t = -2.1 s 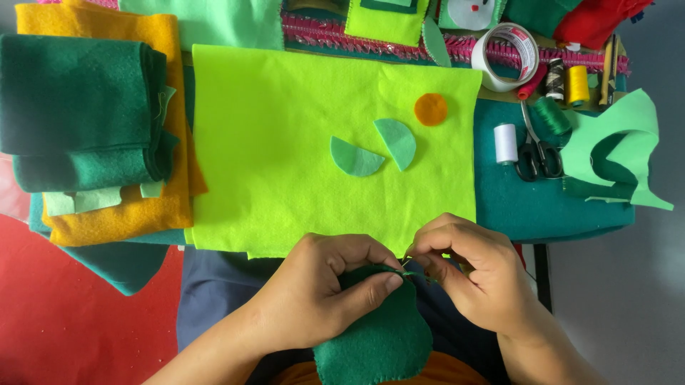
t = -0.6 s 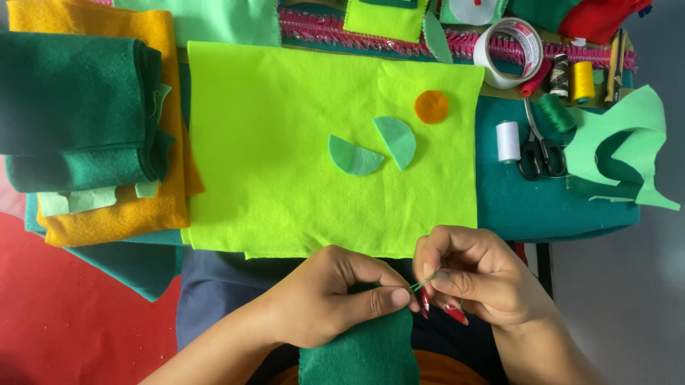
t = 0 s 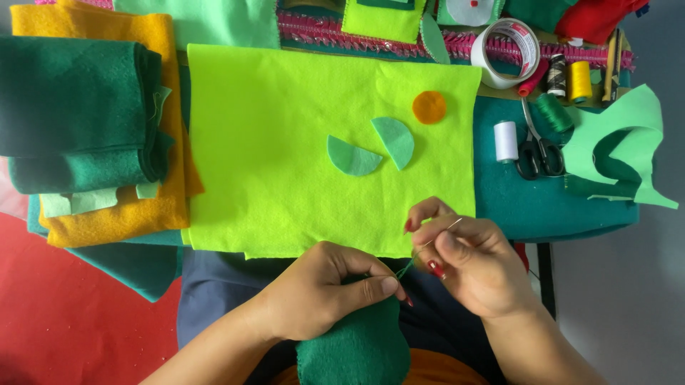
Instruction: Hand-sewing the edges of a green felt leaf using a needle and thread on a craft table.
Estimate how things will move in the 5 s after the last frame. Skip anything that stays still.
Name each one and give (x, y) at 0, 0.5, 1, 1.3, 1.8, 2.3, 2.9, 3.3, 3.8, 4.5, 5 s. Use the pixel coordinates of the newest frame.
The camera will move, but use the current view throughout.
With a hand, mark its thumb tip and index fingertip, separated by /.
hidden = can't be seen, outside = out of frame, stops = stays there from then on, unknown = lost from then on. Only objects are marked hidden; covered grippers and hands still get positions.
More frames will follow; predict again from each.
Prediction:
dark green felt leaf: (355, 342) (363, 327) (367, 325) (369, 325) (374, 320) (378, 315) (381, 314) (391, 313) (388, 312) (371, 293) (388, 311)
sewing needle with green thread: (449, 227) (528, 189) (548, 182) (555, 179) (553, 176) (570, 172) (640, 160) (652, 165) (652, 171) (405, 290) (405, 276)
left hand: (397, 285)/(407, 300) (393, 273)/(403, 275) (392, 270)/(402, 270) (393, 269)/(404, 270) (387, 260)/(400, 253) (382, 255)/(397, 245) (385, 255)/(397, 245) (381, 264)/(396, 253) (405, 291)/(391, 265) (393, 276)/(383, 268) (391, 283)/(390, 273)
right hand: (445, 240)/(423, 242) (545, 185)/(523, 186) (569, 176)/(549, 178) (575, 173)/(556, 175) (562, 177)/(550, 166) (581, 168)/(573, 158) (648, 157)/(640, 150) (669, 161)/(652, 149) (651, 181)/(638, 160) (412, 304)/(406, 300) (409, 291)/(412, 292)

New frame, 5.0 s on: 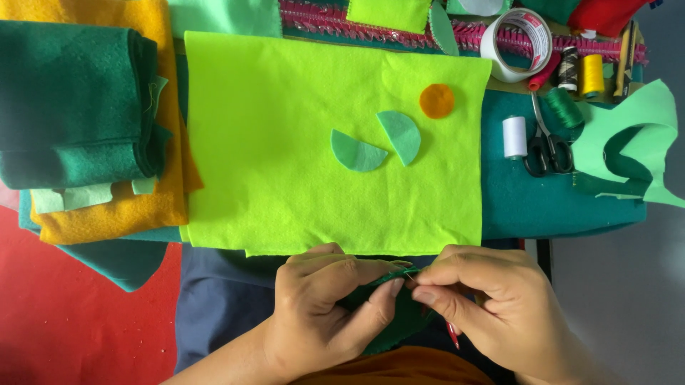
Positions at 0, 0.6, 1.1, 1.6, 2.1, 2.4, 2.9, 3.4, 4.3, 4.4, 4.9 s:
dark green felt leaf: (394, 313) (399, 309) (394, 338) (393, 345) (393, 346) (392, 345) (399, 336) (398, 332) (409, 347) (409, 347) (404, 354)
sewing needle with green thread: (411, 277) (424, 270) (437, 265) (437, 238) (425, 273) (454, 289) (505, 280) (480, 274) (458, 255) (457, 252) (481, 275)
left hand: (397, 284)/(395, 274) (402, 282)/(404, 268) (404, 297)/(404, 287) (406, 300)/(416, 292) (406, 298)/(417, 293) (404, 300)/(416, 291) (405, 289)/(412, 279) (403, 289)/(414, 271) (410, 300)/(421, 289) (412, 300)/(424, 291) (418, 311)/(431, 307)
right hand: (415, 292)/(418, 293) (428, 283)/(431, 291) (445, 265)/(444, 272) (458, 237)/(442, 241) (447, 270)/(431, 270) (458, 281)/(443, 275) (466, 289)/(448, 280) (435, 273)/(420, 262) (445, 254)/(441, 254) (450, 254)/(450, 251) (468, 284)/(460, 277)

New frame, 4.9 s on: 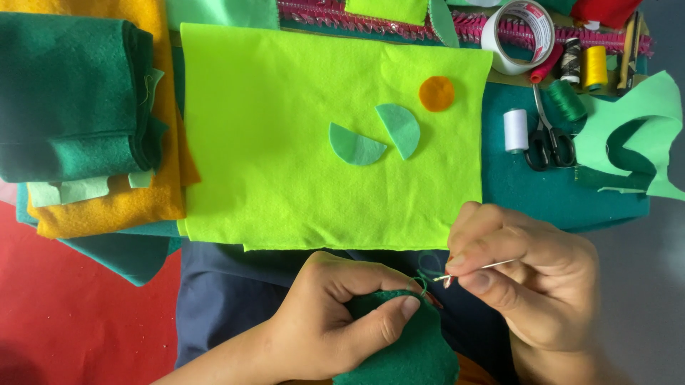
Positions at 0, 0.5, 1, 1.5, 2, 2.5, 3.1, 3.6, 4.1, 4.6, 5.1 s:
dark green felt leaf: (400, 349) (401, 343) (393, 345) (386, 326) (382, 325) (380, 346) (381, 353) (382, 343) (380, 340) (383, 341) (384, 324)
sewing needle with green thread: (478, 268) (421, 262) (413, 282) (375, 223) (365, 176) (418, 160) (480, 157) (458, 156) (418, 219) (421, 209) (454, 259)
left hand: (415, 305)/(428, 301) (413, 295)/(423, 285) (402, 297)/(413, 293) (390, 275)/(404, 272) (393, 271)/(406, 271) (399, 303)/(416, 298) (402, 310)/(421, 303) (402, 301)/(418, 294) (398, 296)/(414, 290) (401, 294)/(417, 287) (403, 278)/(416, 271)
right hand: (466, 278)/(458, 271) (428, 276)/(410, 273) (429, 279)/(413, 251) (424, 240)/(381, 237) (421, 189)/(364, 183) (434, 152)/(403, 158) (461, 173)/(440, 157) (453, 172)/(441, 163) (420, 220)/(438, 232) (422, 212)/(424, 219) (457, 261)/(450, 261)

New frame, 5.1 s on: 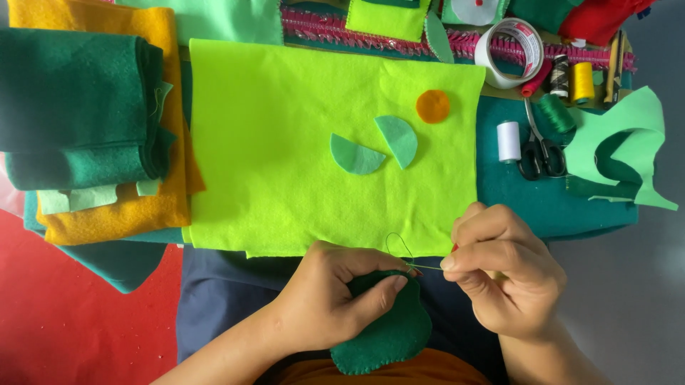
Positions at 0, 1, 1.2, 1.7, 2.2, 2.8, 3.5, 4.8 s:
dark green felt leaf: (383, 326) (378, 303) (380, 308) (381, 314) (374, 319) (332, 316) (351, 313) (356, 271)
sewing needle with green thread: (449, 262) (445, 192) (424, 196) (386, 230) (390, 243) (410, 228) (431, 212) (420, 181)
left hand: (401, 281)/(413, 274) (385, 251)/(401, 247) (385, 256)/(402, 252) (387, 260)/(397, 269) (382, 250)/(388, 271) (358, 239)/(359, 283) (374, 265)/(374, 266) (359, 228)/(365, 216)
right hand: (453, 264)/(446, 264) (441, 205)/(437, 176) (434, 208)/(420, 190) (410, 210)/(370, 223) (402, 237)/(383, 245) (368, 282)/(355, 255) (438, 218)/(440, 223) (442, 178)/(438, 179)

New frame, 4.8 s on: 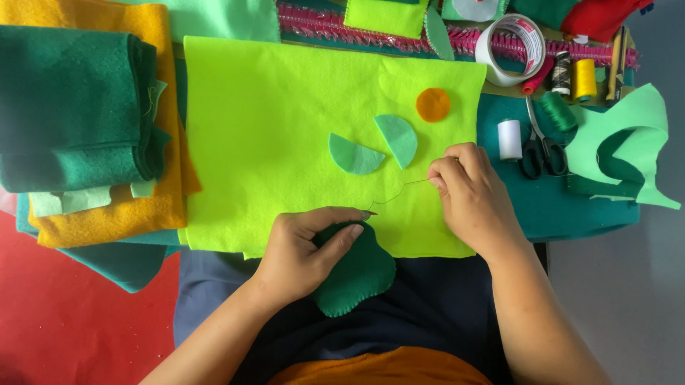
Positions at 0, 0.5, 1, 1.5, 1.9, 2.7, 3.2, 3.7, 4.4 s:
dark green felt leaf: (355, 273) (357, 291) (357, 303) (366, 319) (367, 322) (364, 314) (372, 294) (382, 281) (362, 241)
sewing needle with green thread: (421, 181) (411, 196) (445, 197) (418, 244) (421, 244) (558, 261) (433, 269) (402, 268) (400, 235)
left hand: (359, 229)/(365, 217) (365, 252)/(374, 240) (369, 261)/(380, 252) (381, 276)/(395, 270) (382, 277)/(396, 276) (377, 269)/(386, 265) (376, 260)/(384, 249) (380, 263)/(386, 253) (371, 251)/(374, 245)
right hand: (442, 177)/(438, 179) (439, 204)/(415, 184) (451, 196)/(446, 193) (425, 235)/(413, 237) (425, 237)/(416, 236) (544, 233)/(561, 231) (445, 280)/(447, 274) (410, 280)/(406, 280) (393, 263)/(393, 212)

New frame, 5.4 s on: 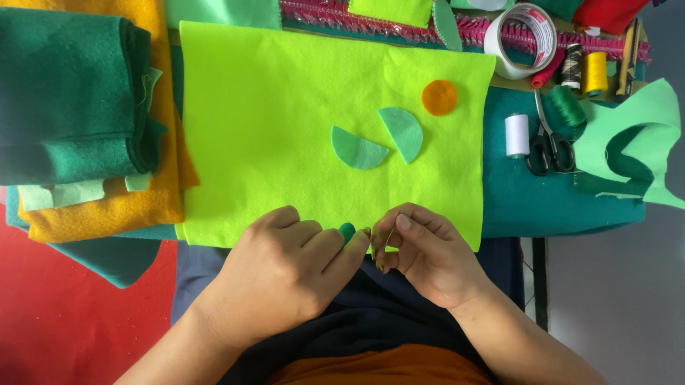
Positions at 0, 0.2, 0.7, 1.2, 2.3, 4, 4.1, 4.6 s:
dark green felt leaf: (347, 233) (335, 232) (323, 304) (332, 312) (374, 321) (383, 354) (382, 362) (375, 362)
sewing needle with green thread: (390, 233) (398, 226) (479, 191) (566, 169) (634, 171) hidden hidden (616, 163)
left hand: (351, 243)/(361, 237) (335, 242)/(347, 237) (349, 258)/(358, 255) (356, 260)/(368, 258) (392, 282)/(397, 239) (407, 324)/(427, 231) (410, 339)/(437, 241) (402, 344)/(403, 206)
right hand: (400, 221)/(383, 231) (412, 213)/(397, 217) (468, 189)/(470, 184) (556, 168)/(546, 157) (590, 168)/(592, 157) (680, 203)/(678, 208) (646, 184)/(664, 168) (573, 174)/(580, 170)

